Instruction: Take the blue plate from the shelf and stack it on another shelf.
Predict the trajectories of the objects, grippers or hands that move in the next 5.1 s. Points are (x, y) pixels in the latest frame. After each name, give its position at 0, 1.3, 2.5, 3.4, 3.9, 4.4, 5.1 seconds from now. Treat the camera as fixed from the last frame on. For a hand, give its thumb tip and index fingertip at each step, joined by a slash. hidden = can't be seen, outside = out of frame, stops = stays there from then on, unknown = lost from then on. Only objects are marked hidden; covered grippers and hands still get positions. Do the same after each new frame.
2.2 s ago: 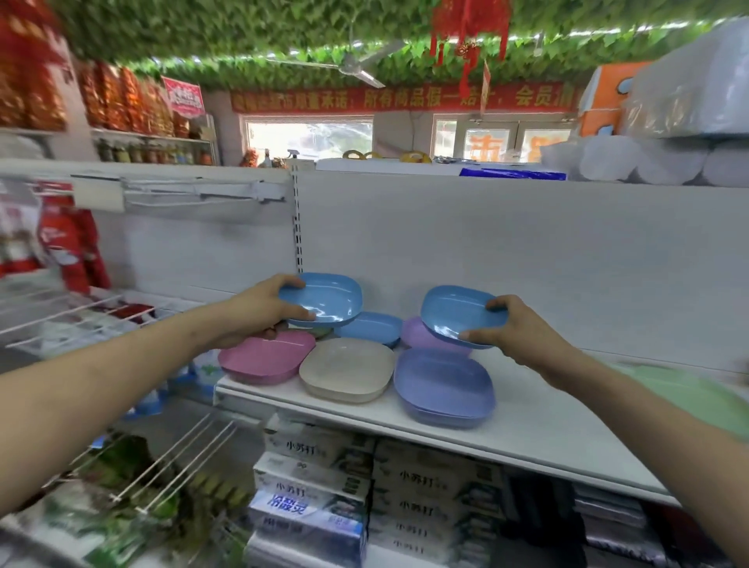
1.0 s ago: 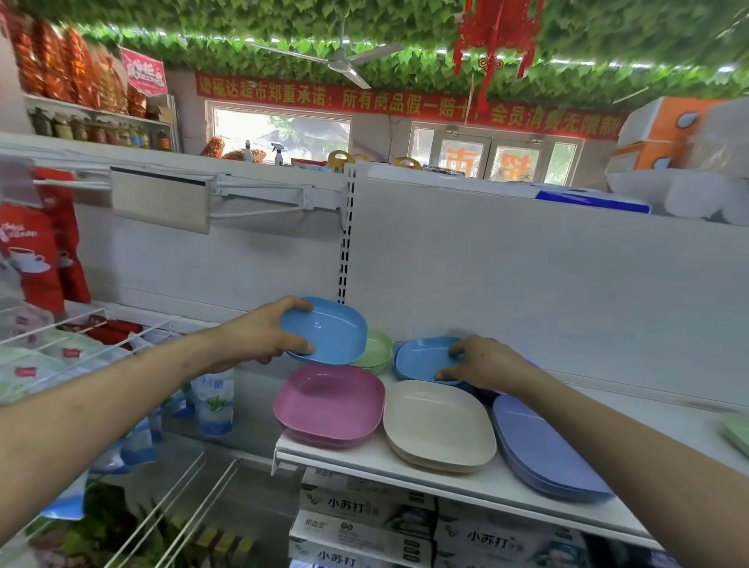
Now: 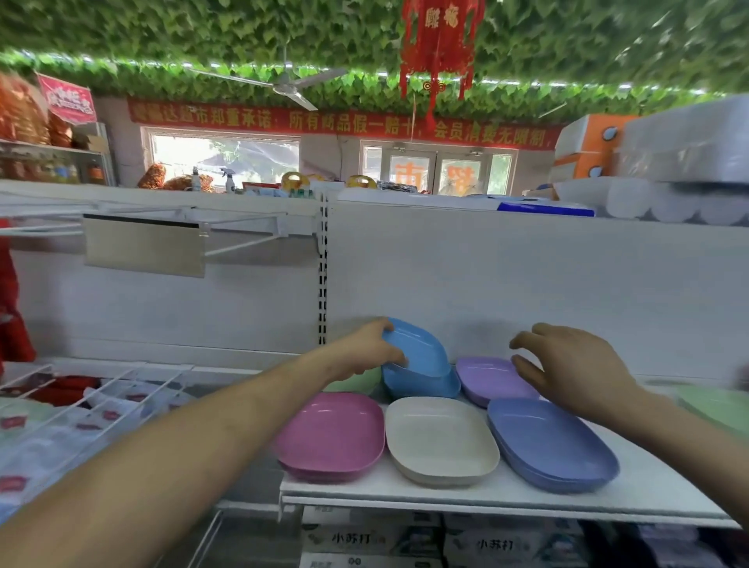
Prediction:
blue plastic plate: (415, 349) (414, 375) stops
green plastic plate: (716, 406) (716, 406) (716, 406) (721, 414) (693, 399) (589, 393) (386, 361)
blue plastic plate: hidden outside outside outside outside outside (554, 377)
left hand: (407, 360)/(395, 329) (521, 347)/(508, 340) outside (688, 402)/(697, 389) (675, 383)/(677, 384) (598, 407)/(580, 373) (381, 381)/(372, 341)
right hand: (517, 358)/(517, 350) (662, 375)/(659, 382) outside outside outside outside (559, 401)/(569, 352)

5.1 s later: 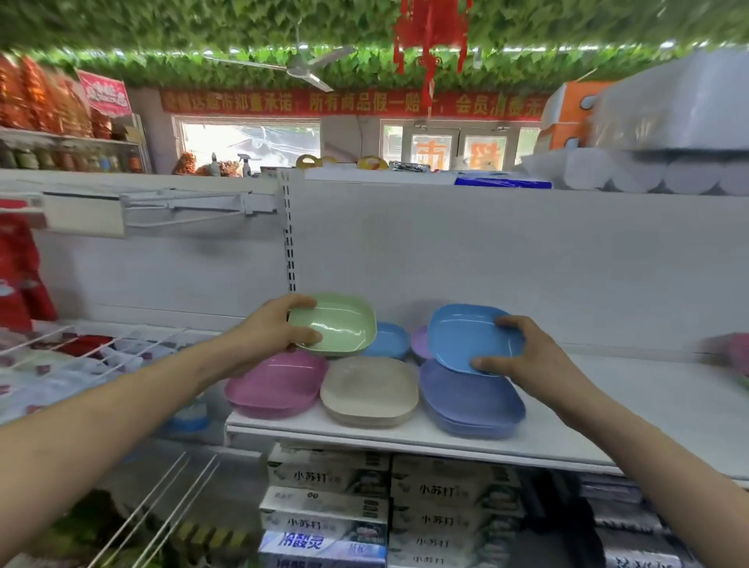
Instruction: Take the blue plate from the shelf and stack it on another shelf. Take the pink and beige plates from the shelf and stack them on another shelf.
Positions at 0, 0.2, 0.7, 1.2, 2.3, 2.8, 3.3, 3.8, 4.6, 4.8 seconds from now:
green plastic plate: (334, 323) (283, 318) (252, 311) (263, 313) (300, 328) (310, 334) (320, 334) stops
blue plastic plate: (474, 338) (413, 327) (381, 317) (371, 330) (369, 339) stops
left hand: (319, 338)/(319, 305) (268, 332)/(271, 301) (240, 321)/(246, 293) (252, 321)/(257, 295) (289, 333)/(292, 314) (301, 344)/(305, 328) (343, 310)/(342, 302) (597, 356)/(596, 344) (729, 338)/(728, 333) (748, 339)/(746, 336)
right hand: (475, 359)/(496, 318) (414, 347)/(440, 308) (383, 334)/(409, 305) (378, 344)/(393, 313) (410, 320)/(417, 321) (437, 336)/(445, 339) (478, 339)/(485, 341) outside outside outside

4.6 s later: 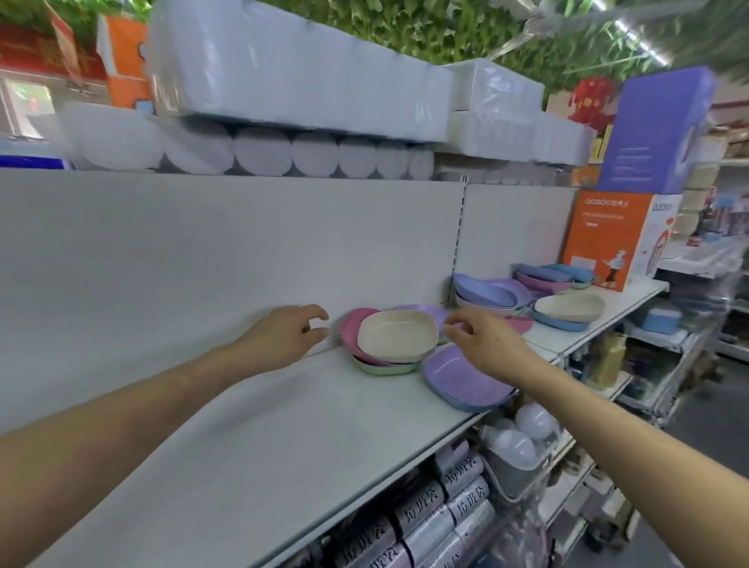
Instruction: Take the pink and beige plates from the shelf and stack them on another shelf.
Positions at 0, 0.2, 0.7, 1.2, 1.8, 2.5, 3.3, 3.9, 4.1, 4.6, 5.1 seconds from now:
pink plastic plate: (352, 331) (352, 331) (361, 338) (312, 319) outside hidden hidden hidden hidden hidden hidden
beige plastic plate: (398, 335) (398, 335) (405, 329) (403, 310) (132, 404) outside hidden hidden hidden hidden hidden
left hand: (325, 327)/(328, 319) (342, 321)/(345, 317) (340, 329)/(359, 324) (273, 332)/(279, 298) outside unknown
right hand: (447, 325)/(446, 335) (423, 327)/(421, 321) (446, 316)/(429, 322) (418, 321)/(418, 288) (155, 431)/(171, 350) outside outside unknown

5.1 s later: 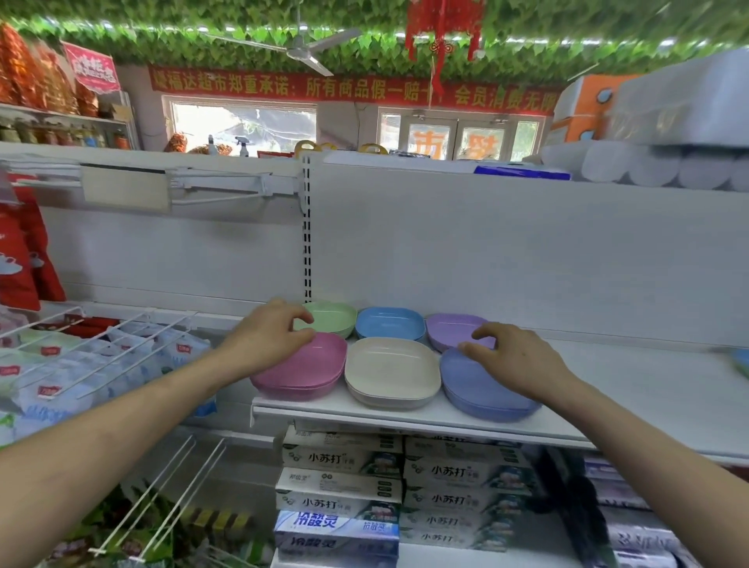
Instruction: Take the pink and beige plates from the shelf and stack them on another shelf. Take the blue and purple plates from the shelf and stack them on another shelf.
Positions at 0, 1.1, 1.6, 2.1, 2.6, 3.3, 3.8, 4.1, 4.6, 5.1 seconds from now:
blue plastic plate: (742, 356) (742, 356) (742, 356) outside outside (733, 337) (617, 336) (520, 319) (353, 311) (319, 320)
purple plastic plate: outside outside outside outside outside outside outside (710, 352) (520, 341) (482, 324)
left hand: (315, 329)/(314, 322) (723, 365)/(722, 371) (748, 355)/(738, 358) outside/(742, 353) (726, 343)/(735, 340) (719, 328)/(739, 318) (643, 356)/(620, 317) (538, 343)/(517, 301) (344, 339)/(333, 292) (299, 342)/(294, 300)
right hand: (459, 341)/(473, 335) outside outside outside outside outside outside (719, 387)/(718, 333) (526, 376)/(536, 320) (487, 353)/(505, 308)

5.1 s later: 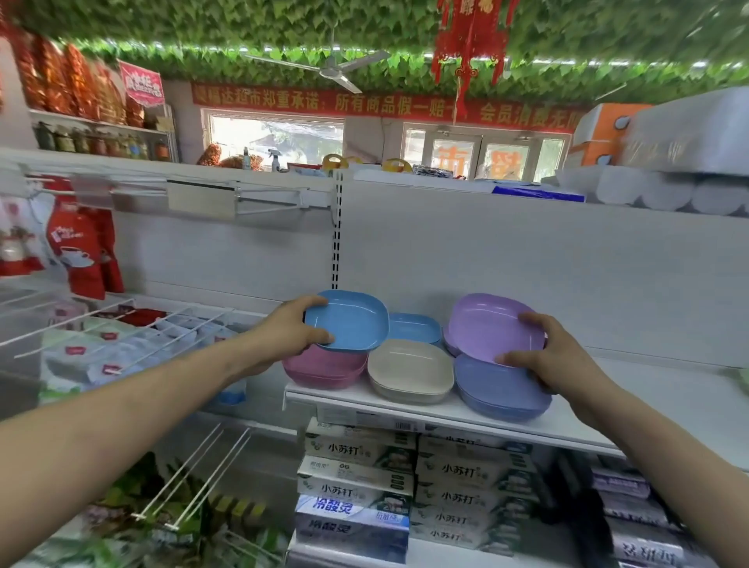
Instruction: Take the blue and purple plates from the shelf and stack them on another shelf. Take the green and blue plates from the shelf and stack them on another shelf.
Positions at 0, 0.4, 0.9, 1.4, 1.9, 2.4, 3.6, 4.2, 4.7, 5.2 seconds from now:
blue plastic plate: (346, 320) (377, 287) (414, 303) (417, 319) (410, 325) stops
purple plastic plate: (495, 329) (527, 298) (566, 321) (557, 316) (516, 323) (483, 339) (470, 344) stops
left hand: (330, 337)/(327, 300) (359, 304)/(351, 275) (398, 314)/(389, 287) (401, 337)/(395, 321) (399, 322)/(395, 305) (362, 294)/(359, 281) (499, 318)/(510, 317) outside outside outside
right hand: (499, 356)/(518, 317) (530, 324)/(548, 289) (566, 345)/(586, 310) (555, 337)/(574, 305) (520, 341)/(530, 310) (492, 347)/(496, 334) (651, 355)/(654, 368) outside outside outside

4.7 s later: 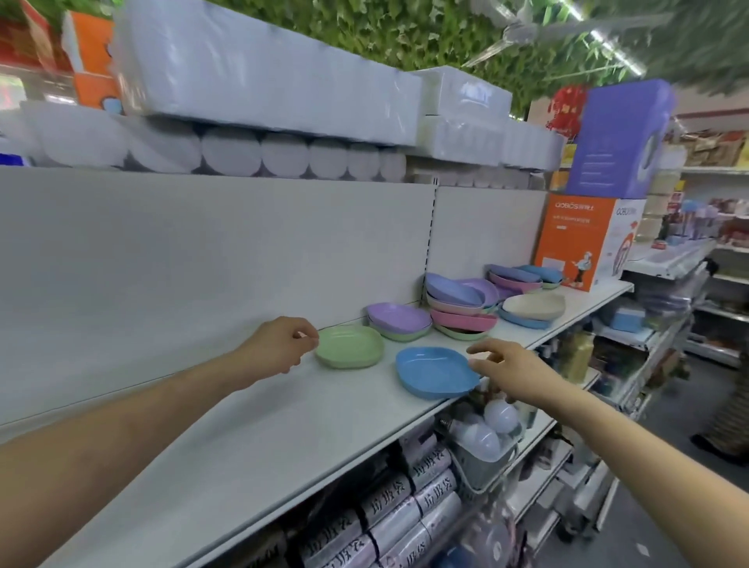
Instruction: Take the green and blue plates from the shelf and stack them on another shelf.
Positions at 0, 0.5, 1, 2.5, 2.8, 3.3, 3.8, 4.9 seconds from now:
green plastic plate: (349, 345) (349, 349) (352, 349) hidden hidden hidden hidden outside
blue plastic plate: (437, 371) (435, 371) (443, 362) outside hidden outside outside outside
left hand: (313, 339)/(318, 343) (344, 359)/(331, 342) (338, 360)/(338, 341) unknown
right hand: (471, 358)/(468, 352) (449, 388)/(447, 359) (468, 374)/(457, 353) unknown

